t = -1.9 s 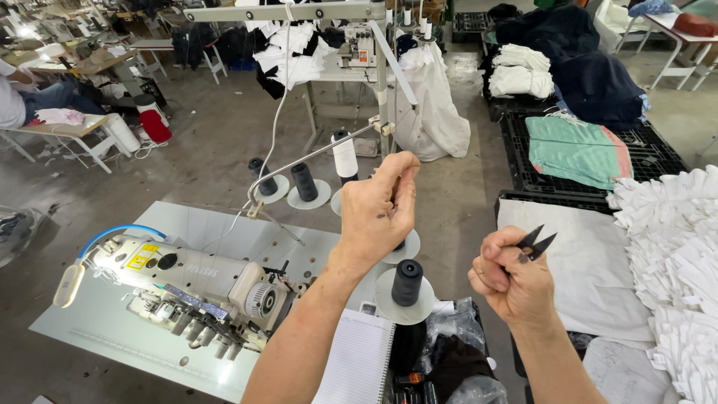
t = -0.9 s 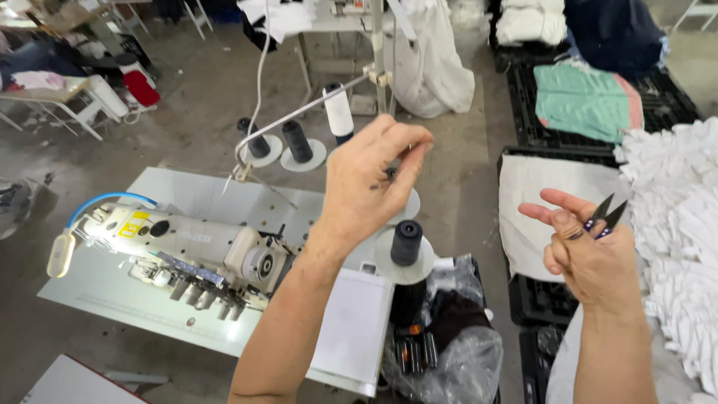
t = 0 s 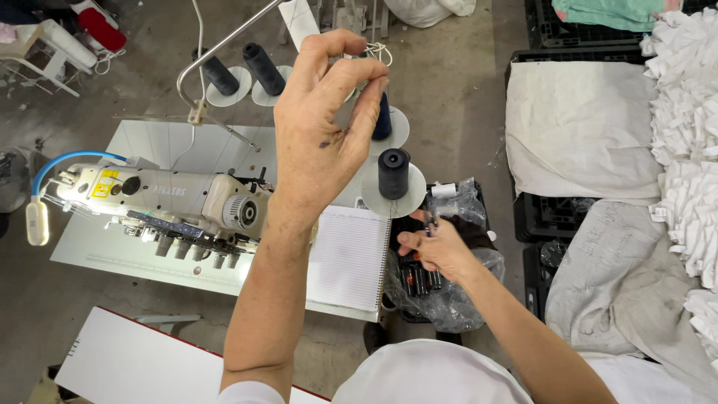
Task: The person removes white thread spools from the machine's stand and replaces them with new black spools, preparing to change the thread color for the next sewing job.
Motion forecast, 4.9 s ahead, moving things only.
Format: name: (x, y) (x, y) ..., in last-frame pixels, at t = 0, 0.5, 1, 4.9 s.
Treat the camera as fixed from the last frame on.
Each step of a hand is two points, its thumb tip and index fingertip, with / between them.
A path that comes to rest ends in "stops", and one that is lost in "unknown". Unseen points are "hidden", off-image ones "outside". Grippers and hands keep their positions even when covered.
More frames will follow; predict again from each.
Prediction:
thread snips with black blades: (431, 226) (457, 251) (473, 263) hidden
left hand: (376, 83)/(385, 81) (327, 62)/(339, 57) (311, 49)/(321, 47) (240, 400)/(240, 392)
right hand: (400, 241)/(409, 228) (436, 263)/(428, 275) (454, 274)/(449, 276) unknown

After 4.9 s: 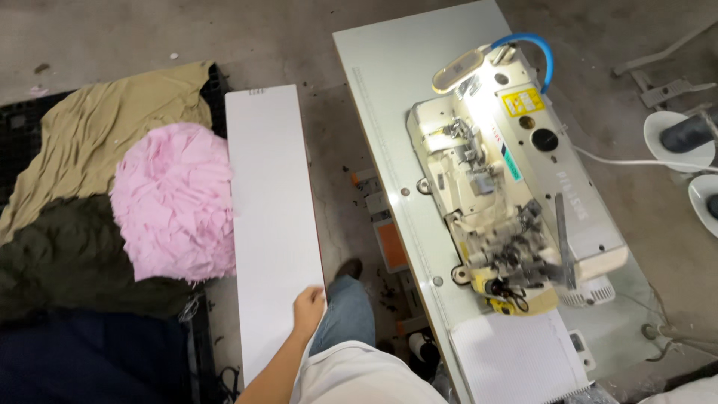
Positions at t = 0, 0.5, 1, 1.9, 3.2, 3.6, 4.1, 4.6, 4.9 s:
left hand: (323, 298)/(327, 291) (436, 148)/(433, 131) (441, 141)/(441, 133) (435, 121)/(439, 121) (439, 116)/(435, 117) (439, 117)/(435, 118) (440, 113)/(435, 115) (438, 78)/(439, 81) (403, 40)/(407, 41)

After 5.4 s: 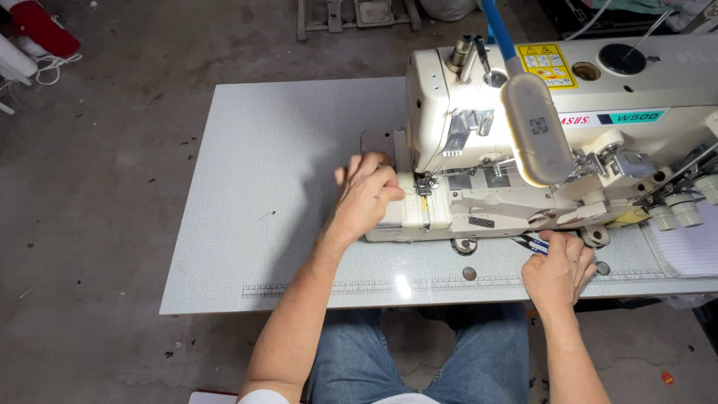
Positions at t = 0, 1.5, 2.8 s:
left hand: (400, 200)/(397, 194) (401, 195)/(387, 179) (349, 158)/(351, 161)

